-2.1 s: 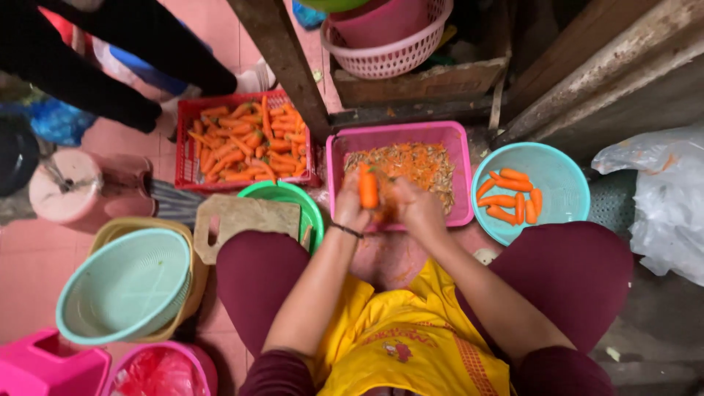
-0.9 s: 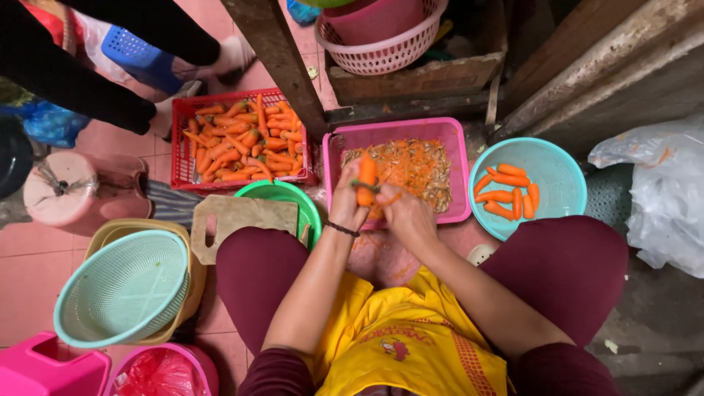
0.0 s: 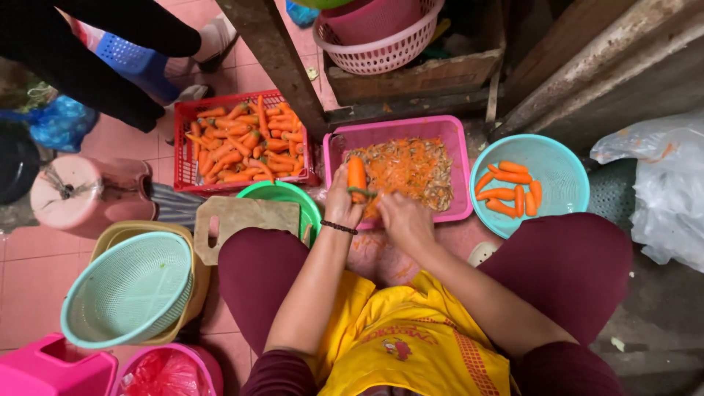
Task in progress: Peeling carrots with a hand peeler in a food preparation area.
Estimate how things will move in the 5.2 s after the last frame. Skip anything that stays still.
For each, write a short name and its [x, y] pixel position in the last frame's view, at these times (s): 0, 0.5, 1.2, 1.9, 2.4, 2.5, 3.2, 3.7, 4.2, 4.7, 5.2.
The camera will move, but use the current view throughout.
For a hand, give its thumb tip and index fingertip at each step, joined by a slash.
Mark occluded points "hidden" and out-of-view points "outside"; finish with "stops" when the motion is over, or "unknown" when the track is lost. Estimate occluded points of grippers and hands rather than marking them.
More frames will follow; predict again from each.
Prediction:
orange carrot: [356, 179] [370, 191] [354, 184] [375, 195] [382, 195] [367, 187] [376, 197] [377, 193] [369, 187] [362, 189] [355, 183]
green-handled vegetable peeler: [371, 195] [386, 170] [374, 183] [398, 159] [399, 157] [390, 177] [390, 163] [393, 163] [393, 160] [387, 177] [370, 194]
left hand: [347, 167]/[354, 168] [360, 169]/[366, 166] [342, 171]/[348, 165] [363, 172]/[371, 169] [370, 177]/[376, 176] [358, 172]/[366, 172] [364, 177]/[372, 171] [365, 174]/[371, 169] [358, 171]/[365, 164] [352, 171]/[362, 168] [343, 172]/[352, 165]
right hand: [379, 204]/[388, 208] [392, 185]/[401, 191] [386, 194]/[393, 199] [399, 173]/[405, 180] [406, 176]/[410, 178] [400, 184]/[404, 186] [397, 181]/[403, 181] [404, 184]/[398, 173] [401, 180]/[401, 176] [394, 188]/[394, 180] [382, 202]/[384, 200]

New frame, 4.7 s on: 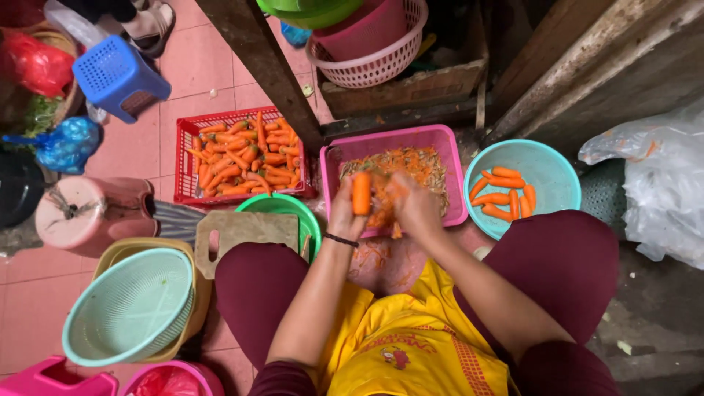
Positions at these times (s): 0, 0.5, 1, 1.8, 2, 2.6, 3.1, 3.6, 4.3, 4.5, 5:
orange carrot: [361, 194] [354, 188] [351, 185] [355, 187] [369, 198] [366, 195] [357, 190] [325, 199] [369, 213] [354, 215] [340, 224]
green-handled vegetable peeler: [385, 181] [369, 198] [362, 205] [369, 197] [381, 175] [389, 174] [399, 166] [395, 193] [373, 182] [352, 176] [339, 182]
left hand: [351, 176]/[361, 173] [342, 177]/[351, 170] [342, 174]/[354, 172] [343, 175]/[351, 169] [357, 176]/[367, 169] [353, 179]/[364, 175] [349, 179]/[358, 176] [313, 185]/[326, 183] [372, 198]/[378, 203] [352, 198]/[358, 202] [338, 205]/[348, 203]
right hand: [393, 192]/[392, 184] [380, 206]/[382, 204] [377, 211]/[378, 209] [384, 207]/[382, 203] [396, 198]/[391, 184] [395, 187]/[396, 184] [405, 185]/[409, 177] [406, 207]/[409, 195] [380, 190]/[373, 195] [381, 248]/[392, 245] [347, 262]/[355, 248]

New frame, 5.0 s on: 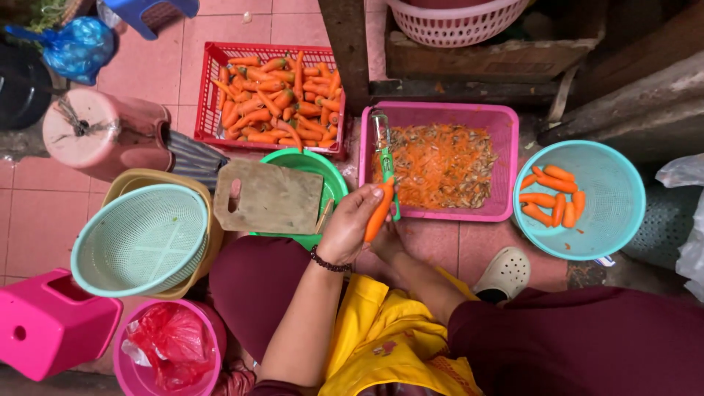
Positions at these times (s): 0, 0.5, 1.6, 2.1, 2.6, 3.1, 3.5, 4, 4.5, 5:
orange carrot: [378, 211] [383, 209] [406, 169] [417, 171] [466, 266] [472, 257] [473, 252] [461, 223] [415, 178] [420, 180]
green-handled vegetable peeler: [386, 162] [393, 162] [419, 133] [477, 126] [471, 68] [483, 76] [501, 74] [502, 78] [438, 192] [456, 168]
left hand: [381, 191]/[390, 187] [387, 188]/[398, 183] [406, 147]/[422, 152] [415, 151]/[433, 151] [477, 237]/[507, 256] [490, 236]/[511, 246] [487, 241]/[504, 242] [465, 210]/[469, 213] [408, 156]/[419, 149] [413, 167]/[421, 164]
right hand: [364, 232]/[375, 217] [423, 259]/[419, 262] [413, 213]/[417, 212] [469, 138]/[461, 140] [482, 78]/[484, 75] [487, 84]/[496, 84] [502, 85]/[509, 86] [502, 91]/[507, 90] [443, 209]/[442, 205] [455, 185]/[455, 179]

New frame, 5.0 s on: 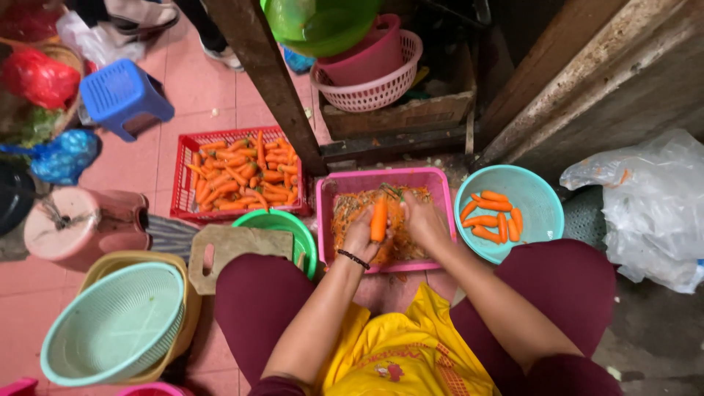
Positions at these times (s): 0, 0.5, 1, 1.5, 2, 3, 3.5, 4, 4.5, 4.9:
green-handled vegetable peeler: [399, 198] [388, 212] [391, 202] [378, 228] [392, 197] [387, 209] [403, 209] [391, 207] [392, 204] [396, 202]
left hand: [371, 208]/[377, 206] [361, 200]/[368, 196] [363, 199]/[374, 198] [363, 194]/[372, 196] [367, 200]/[373, 202] [363, 215]/[363, 207] [384, 230]/[379, 214] [384, 226]/[371, 211] [367, 219]/[367, 216] [362, 222]/[361, 209]
right hand: [401, 210]/[401, 207] [396, 221]/[398, 227] [395, 212]/[398, 212] [384, 232]/[388, 231] [396, 214]/[402, 216] [393, 217]/[394, 214] [388, 202]/[393, 207] [395, 216]/[399, 216] [399, 216]/[402, 214] [402, 214]/[403, 209]

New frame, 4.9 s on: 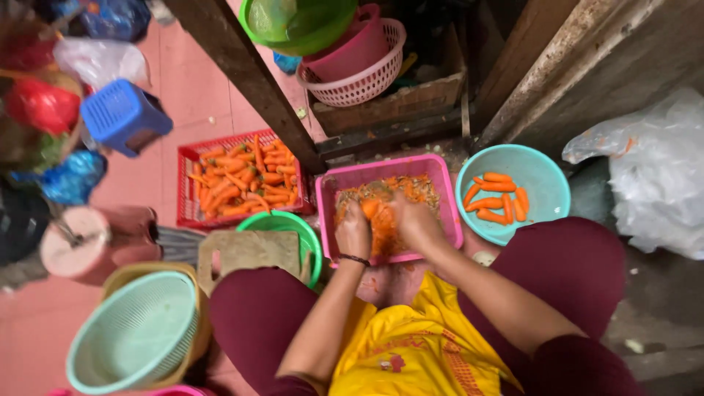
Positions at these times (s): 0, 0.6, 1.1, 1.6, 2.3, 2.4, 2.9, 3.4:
orange carrot: [370, 209] [373, 212] [376, 214] [376, 217] [379, 214] [382, 216] [381, 222] [379, 223]
green-handled vegetable peeler: [387, 195] [387, 204] [387, 205] [386, 203] [391, 202] [400, 200] [398, 199] [401, 210]
left hand: [357, 219]/[354, 206] [362, 220]/[356, 205] [367, 220]/[360, 209] [390, 227]/[379, 218] [391, 218]/[387, 230] [391, 218]/[388, 232] [374, 209]/[383, 226] [376, 211]/[383, 222]
right hand: [394, 206]/[395, 202] [392, 212]/[394, 212] [392, 216]/[394, 214] [393, 212]/[395, 215] [395, 208]/[398, 210] [400, 206]/[404, 209] [400, 205]/[403, 208] [402, 211]/[408, 214]

